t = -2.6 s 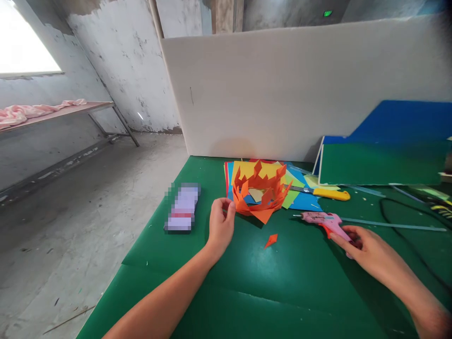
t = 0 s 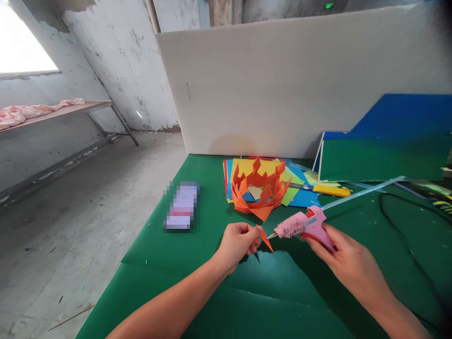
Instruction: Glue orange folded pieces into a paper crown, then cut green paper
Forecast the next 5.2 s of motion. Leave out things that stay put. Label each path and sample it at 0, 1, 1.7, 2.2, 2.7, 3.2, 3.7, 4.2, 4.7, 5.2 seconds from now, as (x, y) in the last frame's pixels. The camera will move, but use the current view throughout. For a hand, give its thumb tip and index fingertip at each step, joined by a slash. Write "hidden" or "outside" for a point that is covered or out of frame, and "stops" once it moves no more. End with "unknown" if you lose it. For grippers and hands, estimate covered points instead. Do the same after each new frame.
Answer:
small folded orange paper piece: (266, 239) (263, 235) (261, 233) (263, 234) (262, 234) (265, 242) (256, 222) (259, 222) (262, 222) (261, 200)
pink hot glue gun: (306, 225) (306, 225) (308, 227) (340, 211) (342, 212) (331, 221) stops
orange paper crown: (258, 190) (258, 190) (258, 190) (258, 190) (258, 190) (258, 190) (258, 190) (255, 188) (259, 191) (253, 200)
left hand: (266, 226)/(257, 241) (264, 222)/(254, 238) (261, 221)/(253, 236) (264, 222)/(257, 233) (264, 224)/(259, 234) (265, 233)/(265, 242) (237, 210)/(238, 214) (243, 219)/(238, 210) (240, 208)/(237, 208) (240, 208)/(241, 210)
right hand: (307, 240)/(318, 242) (309, 240)/(315, 237) (309, 242)/(318, 236) (343, 221)/(343, 233) (346, 219)/(348, 229) (275, 232)/(270, 226) (254, 209)/(255, 217) (253, 212)/(252, 220) (258, 209)/(260, 217) (268, 191)/(268, 191)

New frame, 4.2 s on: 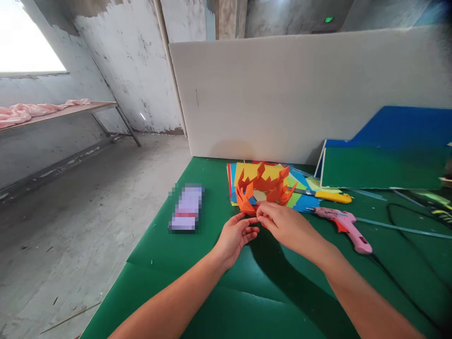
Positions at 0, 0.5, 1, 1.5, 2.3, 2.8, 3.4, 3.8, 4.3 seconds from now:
small folded orange paper piece: (269, 223) (273, 224) (273, 202) (264, 206) (260, 211) (255, 218) hidden hidden hidden
orange paper crown: (263, 191) (267, 194) (263, 202) stops
left hand: (252, 221)/(246, 212) (249, 210)/(246, 210) (250, 210)/(250, 212) (251, 211)/(250, 212) (249, 211)/(249, 212) (248, 210)/(249, 210) (248, 210)/(249, 210) (252, 214)/(250, 210) (259, 218)/(253, 208)
right hand: (262, 215)/(261, 222) (268, 211)/(269, 219) (280, 194)/(279, 194) (269, 199)/(267, 200) (265, 203)/(263, 206) (260, 211)/(259, 209) (263, 210)/(257, 207) stops

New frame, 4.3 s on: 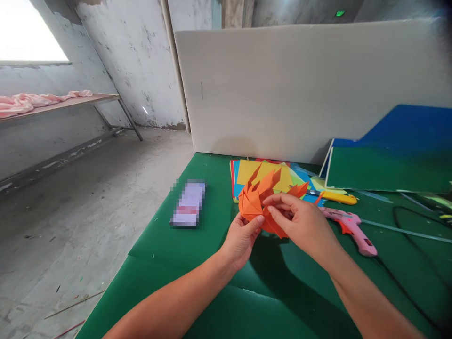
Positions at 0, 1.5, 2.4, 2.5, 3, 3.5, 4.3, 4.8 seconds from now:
orange paper crown: (268, 202) (276, 200) (278, 187) (276, 184) (271, 154) (270, 160) (272, 157) (272, 157)
left hand: (266, 216)/(259, 205) (262, 214)/(255, 204) (255, 204)/(251, 199) (251, 198)/(248, 193) (248, 170)/(248, 167) (240, 165)/(242, 165) (264, 211)/(259, 201) (225, 237)/(220, 234)
right hand: (271, 208)/(265, 205) (270, 209)/(261, 203) (273, 210)/(266, 182) (280, 217)/(272, 193) (353, 232)/(364, 225) (353, 224)/(345, 218) (319, 228)/(317, 234) (234, 246)/(220, 239)

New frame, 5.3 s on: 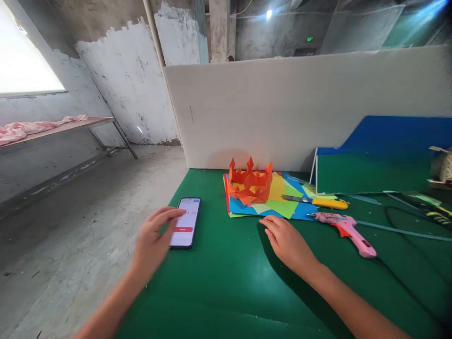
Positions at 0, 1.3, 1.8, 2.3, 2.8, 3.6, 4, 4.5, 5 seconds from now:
pink paper sheets: hidden (259, 199) (271, 190) (285, 232) (275, 252) (270, 263) (267, 266) stops
left hand: (177, 216)/(186, 214) (248, 245)/(252, 241) (254, 259)/(246, 254) (252, 255)/(242, 252) (257, 249)/(249, 249) (240, 241)/(236, 253) (243, 244)/(239, 237) (235, 239)/(234, 238) (144, 224)/(132, 221)
right hand: (267, 229)/(259, 222) (267, 201)/(266, 205) (287, 178)/(283, 178) (289, 213)/(287, 204) (286, 234)/(285, 220) (286, 243)/(278, 232) (280, 216)/(274, 208) (272, 207)/(269, 202) (269, 211)/(264, 205)

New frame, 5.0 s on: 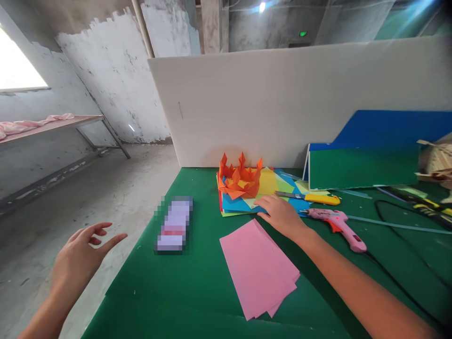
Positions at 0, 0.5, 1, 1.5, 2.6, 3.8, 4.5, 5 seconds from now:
pink paper sheets: (258, 268) (258, 268) (258, 268) (258, 268) (258, 268) (297, 176) (273, 178) (273, 178)
blue paper sheet: (249, 207) (252, 199) (259, 204) hidden (268, 200) (265, 207) (268, 197) (268, 197)
left hand: (125, 231)/(112, 228) (157, 202)/(156, 202) (245, 212)/(246, 205) unknown
right hand: (260, 211)/(254, 205) (263, 196)/(261, 199) (271, 200)/(267, 199) (340, 232)/(343, 227) (343, 229)/(346, 227) (308, 182)/(314, 165) (274, 209)/(269, 211) (274, 212)/(266, 210)

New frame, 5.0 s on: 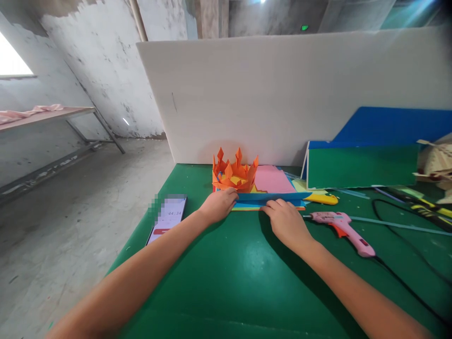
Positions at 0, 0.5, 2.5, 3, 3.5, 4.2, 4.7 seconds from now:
large light green paper sheet: hidden (251, 205) (258, 263) hidden hidden (246, 295) (246, 295)
small light green paper sheet: hidden hidden (265, 183) (265, 211) (256, 290) (265, 287) (274, 286)
blue paper sheet: (266, 198) (266, 191) (264, 211) stops
left hand: (236, 202)/(237, 201) (234, 196)/(237, 196) (237, 169)/(236, 165) (239, 221)/(241, 220) outside outside (255, 321)/(265, 321)
right hand: (272, 213)/(263, 212) (276, 206)/(265, 198) (263, 318)/(249, 305) unknown

